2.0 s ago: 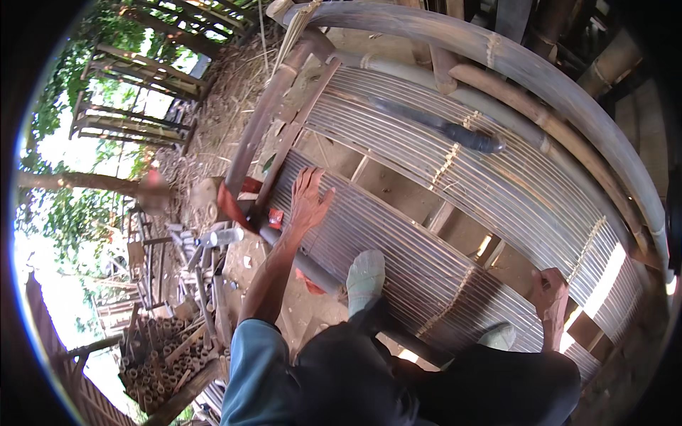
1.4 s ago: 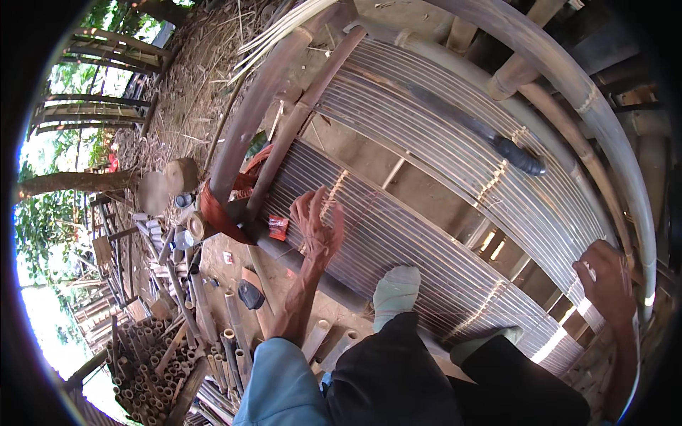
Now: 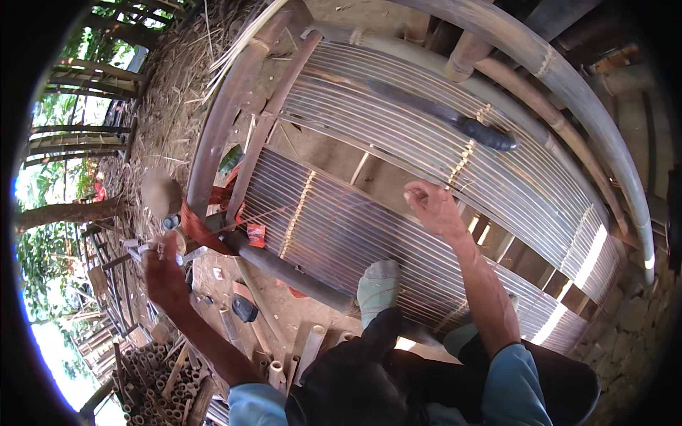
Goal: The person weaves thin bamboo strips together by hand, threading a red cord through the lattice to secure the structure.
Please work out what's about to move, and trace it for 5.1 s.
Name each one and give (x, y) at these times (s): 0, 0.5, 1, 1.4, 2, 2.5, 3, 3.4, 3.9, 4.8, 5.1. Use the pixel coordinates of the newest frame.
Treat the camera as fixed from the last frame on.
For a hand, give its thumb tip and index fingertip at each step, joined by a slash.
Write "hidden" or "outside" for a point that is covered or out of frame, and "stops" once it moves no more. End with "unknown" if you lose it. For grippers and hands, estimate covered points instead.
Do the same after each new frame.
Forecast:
thin red cord: (261, 215) (353, 187) (361, 187) (342, 187) (316, 208) (342, 211) (340, 211) (329, 232) (339, 200) (335, 199) (329, 210)
left hand: (151, 256)/(161, 243) (348, 168)/(352, 162) (344, 173)/(351, 143) (294, 183)/(302, 164) (148, 327)/(153, 313) (226, 388)/(216, 385) (326, 237)/(320, 235) (215, 293)/(214, 290) (333, 211)/(319, 201) (318, 179)/(327, 196) (325, 181)/(329, 203)
right hand: (408, 195)/(410, 188) (366, 183)/(369, 167) (381, 192)/(377, 191) (381, 188)/(383, 187) (358, 177)/(362, 178) (377, 199)/(382, 179) (379, 201)/(392, 175) (357, 199)/(375, 170) (352, 213)/(363, 186) (356, 209)/(367, 184) (361, 208)/(364, 185)

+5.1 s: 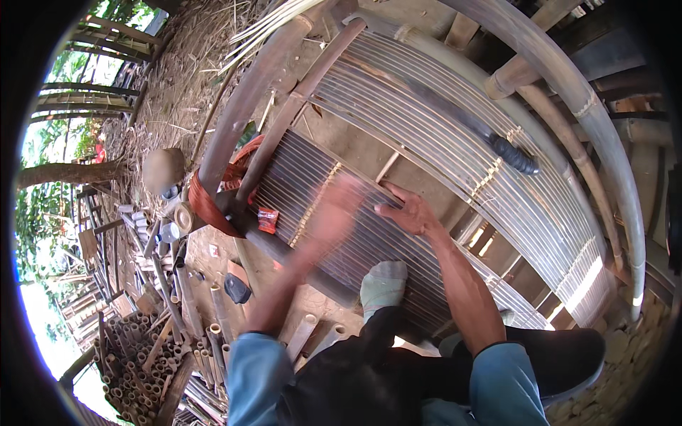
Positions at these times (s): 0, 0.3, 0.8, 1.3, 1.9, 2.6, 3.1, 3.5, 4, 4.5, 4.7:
thin red cord: (346, 207) (338, 215) (342, 220) (347, 226) (359, 193) (298, 183) (376, 174) (387, 175) (371, 176) (361, 192) (329, 198)
long thin bamboo strip: (453, 193) (447, 192) (447, 195) (437, 224) (447, 234) (437, 224) stops
left hand: (347, 176)/(348, 200) (297, 186)/(303, 205) (273, 239)/(263, 232) (326, 203)/(318, 192) (341, 199)/(334, 197) (184, 170)/(181, 149) (373, 164)/(371, 155) (346, 161)/(347, 140) (337, 168)/(346, 141) (144, 316)/(149, 315) (151, 377)/(153, 374)
right hand: (377, 208)/(380, 184) (415, 195)/(420, 177) (419, 194)/(433, 178) (417, 222)/(419, 211) (391, 199)/(400, 198) (400, 181)/(406, 170) (387, 177)/(386, 164) (421, 185)/(413, 184) (417, 185)/(412, 182) (437, 158)/(436, 157) (390, 174)/(389, 165)

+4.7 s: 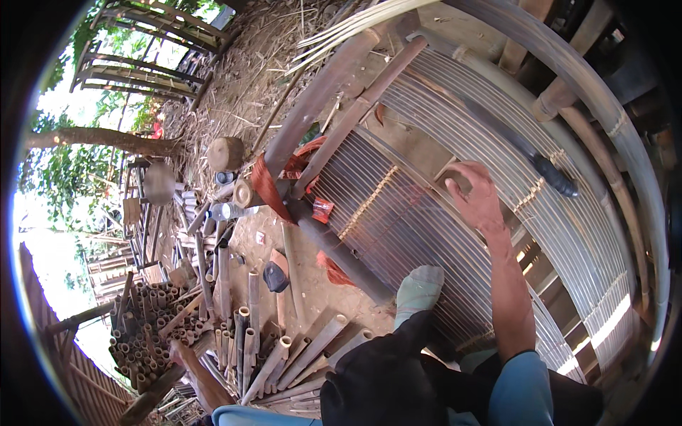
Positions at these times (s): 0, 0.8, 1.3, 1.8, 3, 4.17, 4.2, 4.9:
thin red cord: (389, 204) (421, 194) (406, 206) (409, 194) (406, 211) (426, 225) (426, 225) hidden
thin red cord: hidden hidden hidden hidden hidden (516, 300) (515, 300) (472, 258)
long thin bamboo strip: (464, 220) (477, 229) (477, 229) (474, 235) (482, 262) stops
left hand: (171, 331)/(174, 330) (418, 201)/(406, 189) (378, 216)/(379, 224) (351, 193)/(358, 220) (321, 234)/(318, 230) (477, 288)/(481, 284) (477, 288)/(480, 282) (361, 130)/(382, 119)
right hand: (449, 180)/(449, 172) (460, 209)/(461, 211) (454, 208)/(459, 201) (436, 201)/(439, 198) (497, 221)/(501, 220) (543, 315)/(543, 313) (543, 314)/(543, 312) (548, 294)/(547, 284)

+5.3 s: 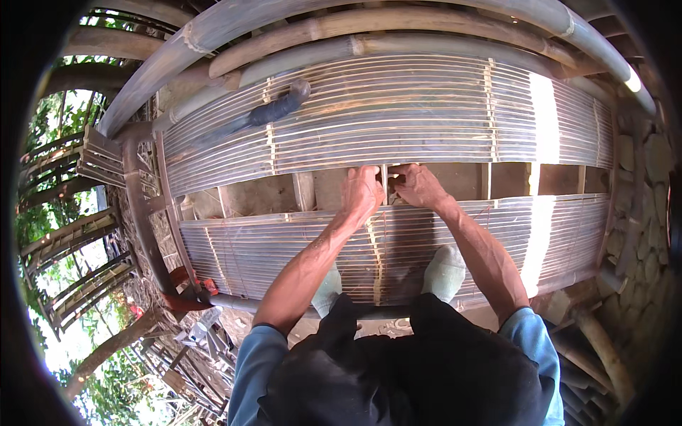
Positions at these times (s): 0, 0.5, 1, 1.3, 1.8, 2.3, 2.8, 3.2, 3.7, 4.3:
thin red cord: (389, 195) (395, 199) (336, 197) (372, 216) (386, 212) (383, 208) (388, 210) (378, 210) (369, 214) (345, 246)
left hand: (372, 182)/(375, 175) (385, 193)/(386, 144) (204, 243)/(202, 222) (158, 342)/(148, 335) (300, 248)/(285, 241) (351, 225)/(348, 218) (337, 232)/(324, 222) (343, 224)/(344, 217) (313, 252)/(312, 251) (195, 351)/(210, 372)
right hand: (394, 184)/(387, 171) (416, 197)/(407, 202) (440, 176)/(435, 173) (423, 185)/(419, 188) (398, 190)/(401, 190) stops

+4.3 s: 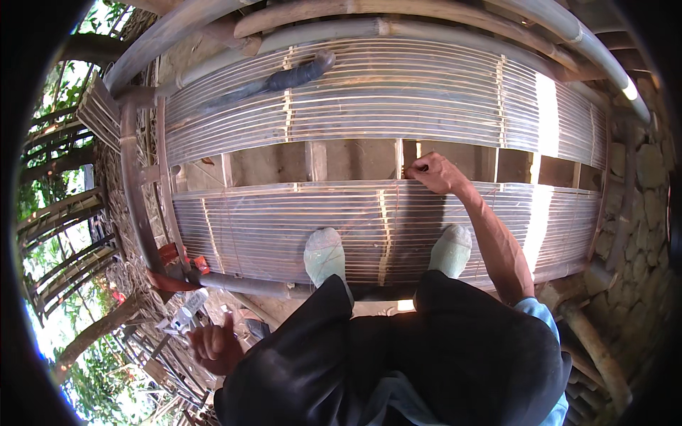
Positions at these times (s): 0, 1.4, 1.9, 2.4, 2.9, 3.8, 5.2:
small red-orange packet: (200, 264) (200, 264) (206, 258) (285, 225) (344, 235) (347, 229) (358, 225)
left hand: (185, 332)/(202, 357) (207, 281)/(214, 290) (214, 256)/(209, 262) (300, 224)/(284, 217) (346, 229)/(341, 210) (349, 233)/(343, 208) (360, 230)/(346, 189)
right hand: (409, 172)/(408, 174) (363, 270)/(365, 259) (375, 252)/(375, 243) (359, 227)/(357, 203) (368, 244)/(365, 221) (377, 238)/(371, 225) (380, 229)/(376, 218)

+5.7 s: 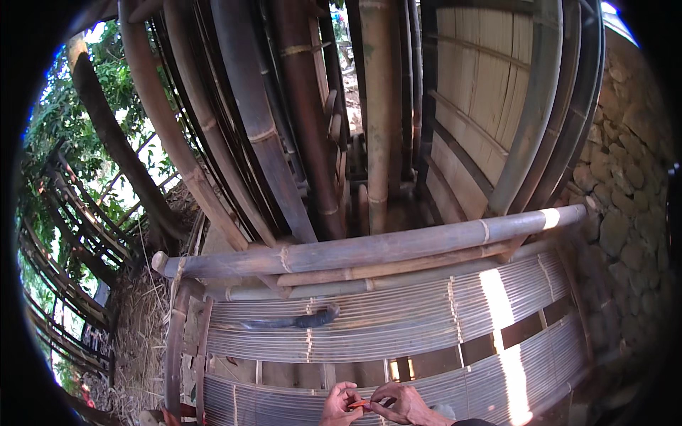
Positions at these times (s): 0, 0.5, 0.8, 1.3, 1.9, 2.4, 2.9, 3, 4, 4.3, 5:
small red-orange packet: (359, 405) (362, 360) (374, 338) stops
thin red cord: hidden hidden hidden hidden (469, 370) (460, 378) (455, 378) (455, 377) (451, 367) (459, 370) outside
left hand: (362, 407)/(353, 381) (356, 361)/(355, 356) (370, 340)/(367, 333) (362, 341)/(353, 334) (414, 410)/(412, 405) (403, 412)/(402, 407) (417, 407)/(406, 391) (419, 406)/(409, 393) (443, 364)/(442, 369) (444, 365)/(441, 363) (485, 393)/(491, 379)
right hand: (371, 407)/(373, 403) outside/(393, 413) outside (433, 369)/(432, 357) (478, 364)/(480, 357) (462, 376)/(461, 366) (452, 381)/(451, 377) (453, 379)/(452, 375) (462, 362)/(454, 350) (474, 363)/(473, 362) (492, 418)/(494, 417)

